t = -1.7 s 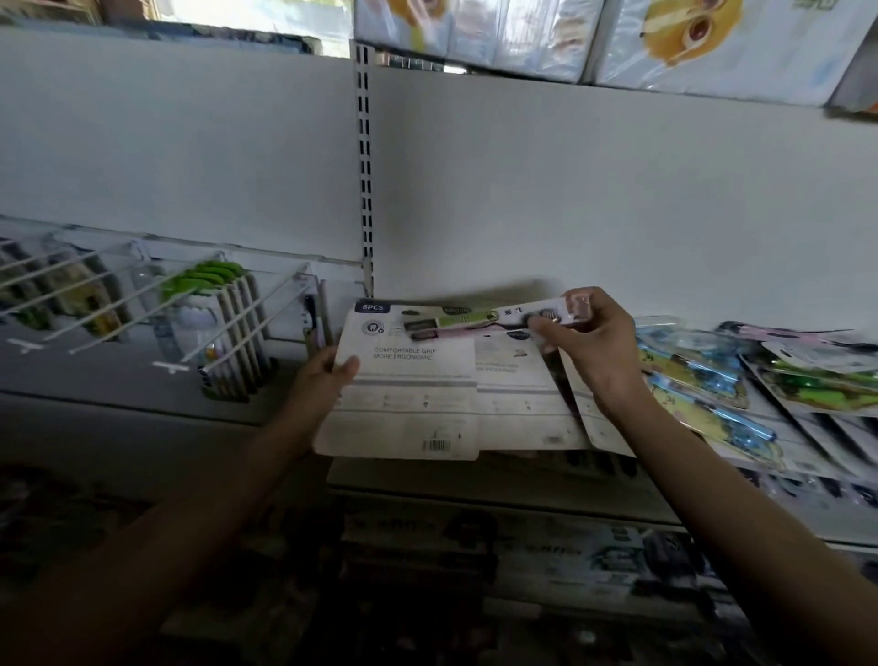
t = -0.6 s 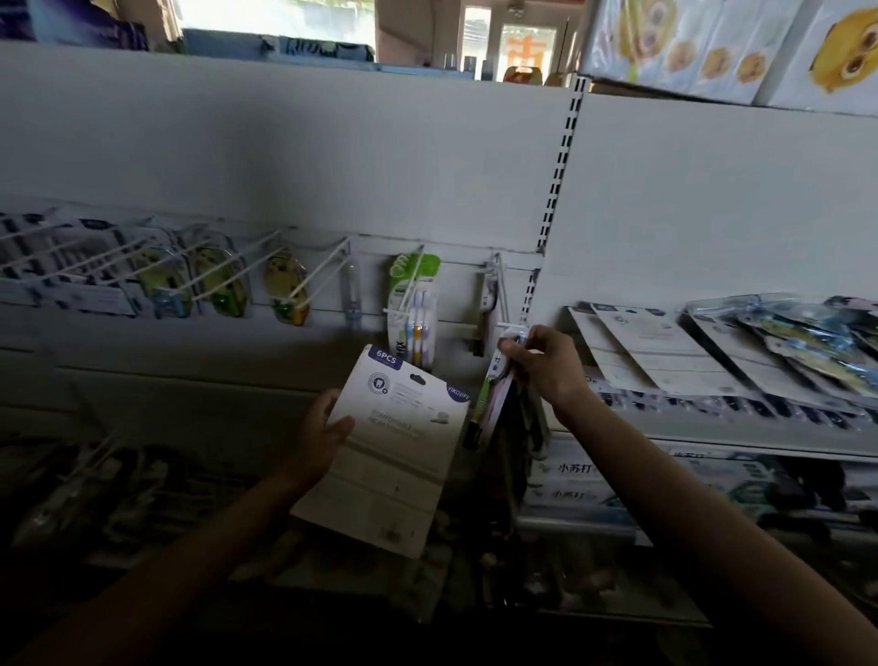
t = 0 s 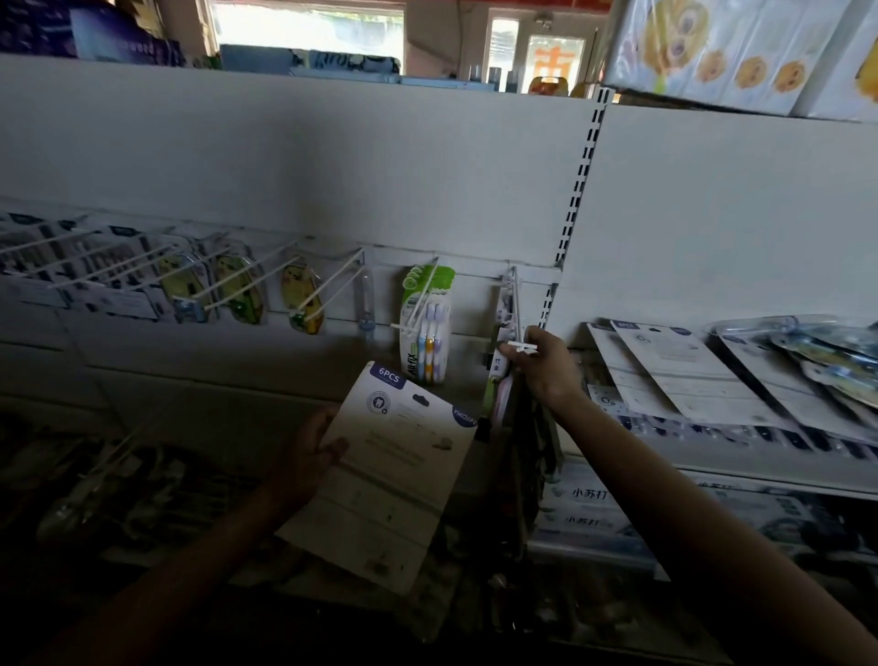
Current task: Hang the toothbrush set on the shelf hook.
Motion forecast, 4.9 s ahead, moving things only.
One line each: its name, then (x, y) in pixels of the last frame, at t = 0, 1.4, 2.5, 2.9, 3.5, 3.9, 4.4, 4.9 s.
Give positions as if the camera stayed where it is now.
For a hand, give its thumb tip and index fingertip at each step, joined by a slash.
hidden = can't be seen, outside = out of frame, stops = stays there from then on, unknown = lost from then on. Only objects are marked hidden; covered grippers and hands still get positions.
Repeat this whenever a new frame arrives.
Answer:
slim green and pink toothbrush pack: (502, 382) (506, 320) (499, 331) stops
white six-piece toothbrush set: (380, 475) (394, 449) (367, 415) (287, 414) (24, 408) outside outside outside
left hand: (346, 439)/(350, 418) (356, 418)/(361, 395) (355, 425)/(335, 393) (293, 467)/(282, 419) outside outside outside outside
right hand: (502, 352)/(519, 362) (499, 309)/(515, 315) (362, 424)/(371, 397) (288, 425)/(281, 441) (41, 410)/(28, 424) outside outside outside

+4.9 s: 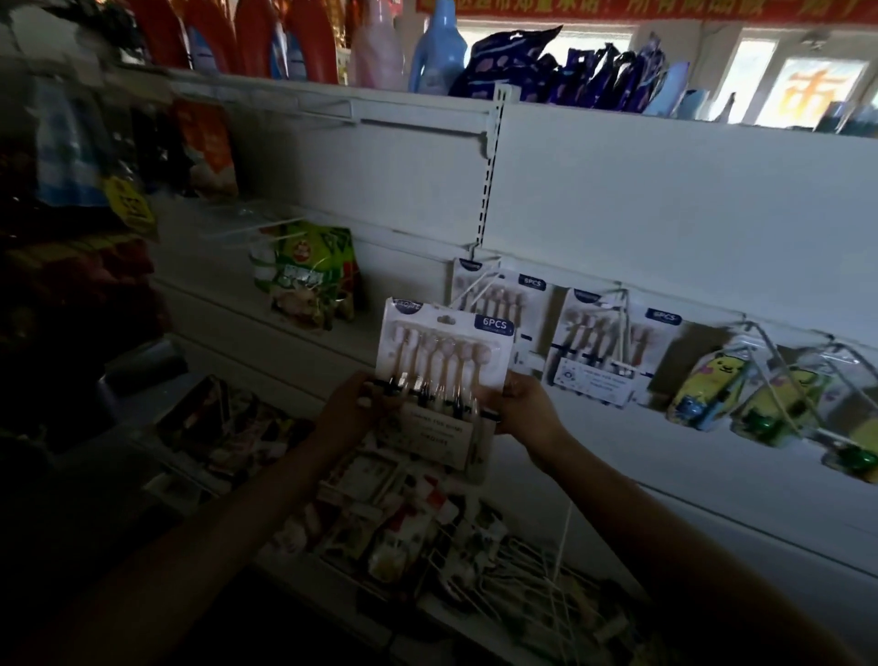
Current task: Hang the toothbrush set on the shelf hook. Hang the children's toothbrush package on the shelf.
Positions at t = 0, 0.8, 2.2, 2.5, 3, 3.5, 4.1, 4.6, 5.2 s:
white six-piece toothbrush set: (440, 386) (480, 350) (487, 317) stops
left hand: (398, 405)/(390, 392) (444, 357)/(438, 350) (455, 338)/(458, 324) (499, 386)/(515, 368) (636, 479)/(669, 440) outside outside outside outside
right hand: (476, 393)/(471, 392) (505, 346)/(504, 349) (537, 368)/(547, 355) (566, 414)/(571, 381) (705, 527)/(711, 469) outside outside outside outside

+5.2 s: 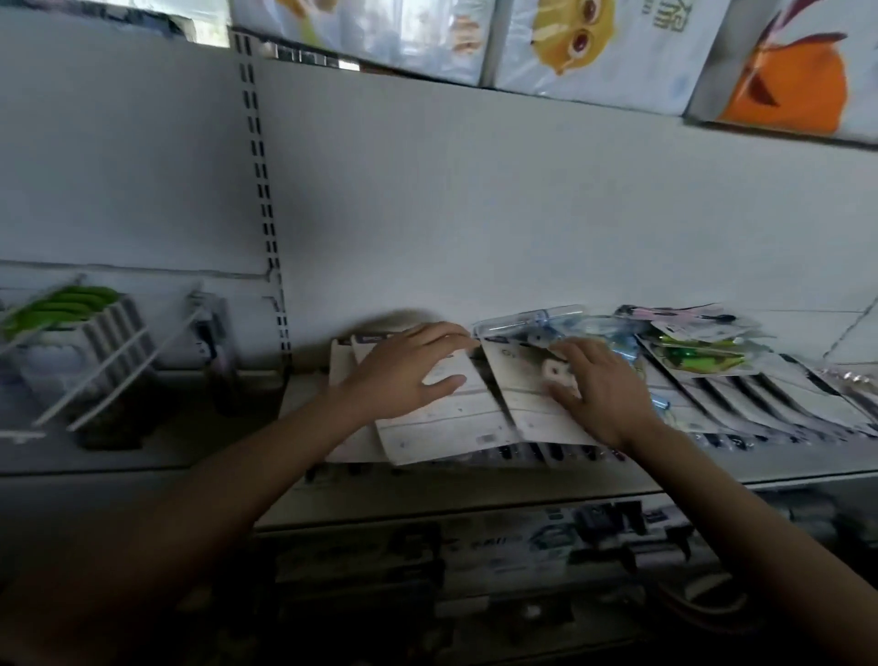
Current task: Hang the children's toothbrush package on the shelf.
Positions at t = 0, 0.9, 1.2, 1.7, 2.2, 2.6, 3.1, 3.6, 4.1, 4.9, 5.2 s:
blue toothbrush in clear tube: (528, 323) (539, 316) (493, 305) (409, 312) (259, 467) (26, 606) outside outside outside outside outside
yellow bear children's toothbrush pack: (610, 384) (601, 392) (596, 375) (514, 343) (362, 421) (173, 570) outside outside outside outside outside
left hand: (463, 374)/(476, 340) (525, 327)/(514, 303) (487, 301)/(475, 298) (375, 313)/(369, 310) (226, 404)/(263, 384) (5, 543)/(50, 518) outside outside outside outside outside
right hand: (546, 382)/(556, 353) (597, 403)/(602, 365) (580, 361)/(603, 338) (513, 317)/(519, 316) (347, 398)/(359, 390) (146, 545)/(168, 535) outside outside outside outside outside

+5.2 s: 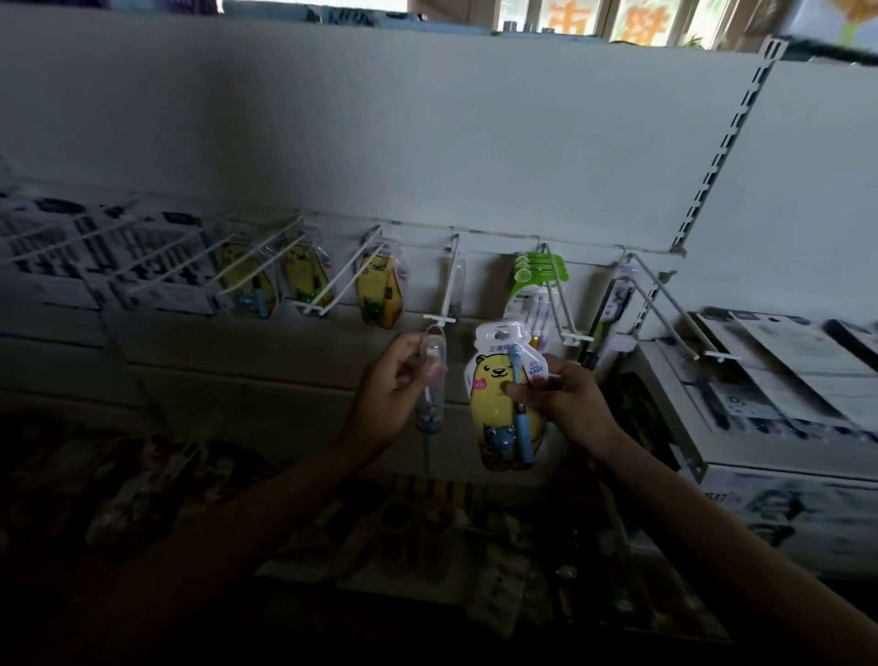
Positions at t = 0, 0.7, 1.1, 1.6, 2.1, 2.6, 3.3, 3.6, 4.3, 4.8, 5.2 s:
blue toothbrush in clear tube: (431, 398) (437, 398) (432, 392) (445, 384) (438, 392) (450, 308) (453, 301) (453, 309) stops
yellow bear children's toothbrush pack: (506, 398) (521, 406) (524, 404) (526, 396) (517, 403) (531, 405) (513, 400) (502, 404) (385, 412) (291, 411) (189, 385)
left hand: (434, 359)/(438, 345) (439, 354)/(448, 344) (442, 352)/(451, 343) (448, 350)/(457, 339) (438, 349)/(446, 338) (446, 302)/(452, 298) (444, 291)/(443, 288) (431, 319)/(431, 309) (363, 445)/(368, 413) (263, 451)/(267, 427) (157, 434)/(166, 406)
right hand: (509, 393)/(508, 374) (527, 399)/(526, 381) (531, 397)/(528, 377) (529, 388)/(532, 371) (522, 398)/(521, 380) (533, 393)/(534, 377) (516, 391)/(515, 375) (505, 396)/(507, 386) (380, 406)/(385, 384) (290, 395)/(288, 392) (172, 368)/(167, 359)

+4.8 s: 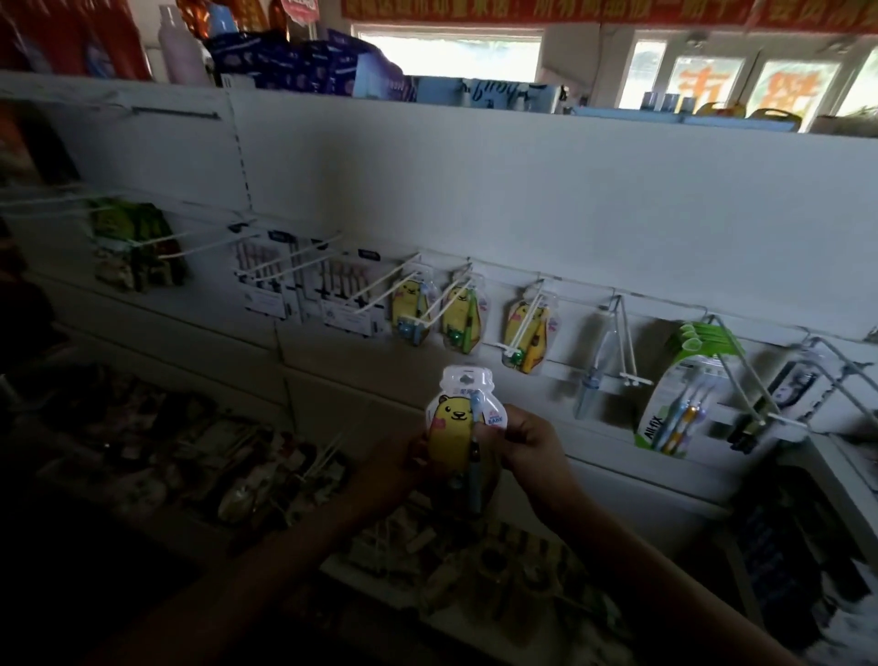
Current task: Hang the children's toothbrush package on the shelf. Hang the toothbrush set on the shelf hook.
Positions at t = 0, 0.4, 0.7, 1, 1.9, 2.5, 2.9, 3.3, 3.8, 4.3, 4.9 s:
yellow bear children's toothbrush pack: (464, 437) (384, 398) (358, 386) (355, 374) (391, 340) (415, 315) (415, 311) stops
left hand: (446, 468)/(451, 447) (362, 435)/(371, 412) (327, 410)/(339, 391) (325, 395)/(336, 381) (369, 357)/(377, 337) (398, 336)/(401, 321) (393, 334)/(383, 305) (380, 357)/(400, 329) (451, 428)/(485, 394) (674, 533)/(706, 482) outside
right hand: (478, 423)/(471, 419) (385, 382)/(380, 374) (349, 371)/(346, 368) (341, 355)/(341, 356) (394, 327)/(384, 322) (416, 306)/(412, 301) (420, 316)/(426, 323) (425, 372)/(431, 342) (492, 464)/(511, 420) (762, 608)/(761, 536) outside

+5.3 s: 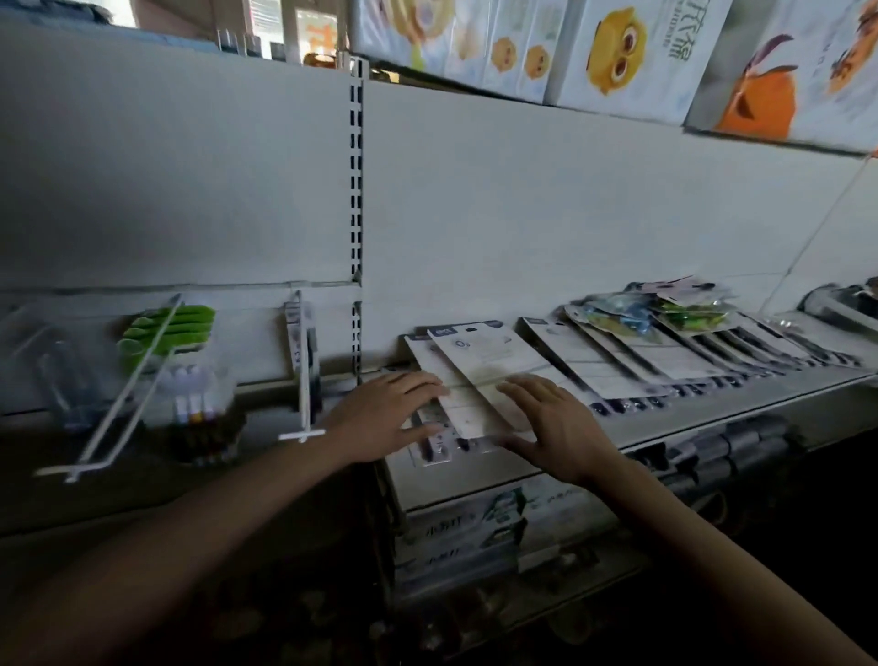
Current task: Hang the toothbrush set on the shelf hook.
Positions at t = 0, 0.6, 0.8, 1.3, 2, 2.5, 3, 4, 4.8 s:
white six-piece toothbrush set: (502, 372) (533, 365) (535, 359) (554, 312) (492, 450) outside outside outside hidden
white six-piece toothbrush set: (446, 384) (485, 380) (501, 376) (497, 334) (355, 498) outside outside hidden hidden
left hand: (444, 422)/(450, 387) (484, 377)/(454, 348) (508, 393)/(480, 335) (479, 352)/(467, 331) (324, 502)/(314, 498) outside outside unknown
right hand: (488, 435)/(500, 387) (547, 407)/(536, 361) (546, 405)/(537, 364) (585, 336)/(588, 321) (516, 452)/(510, 459) outside outside unknown

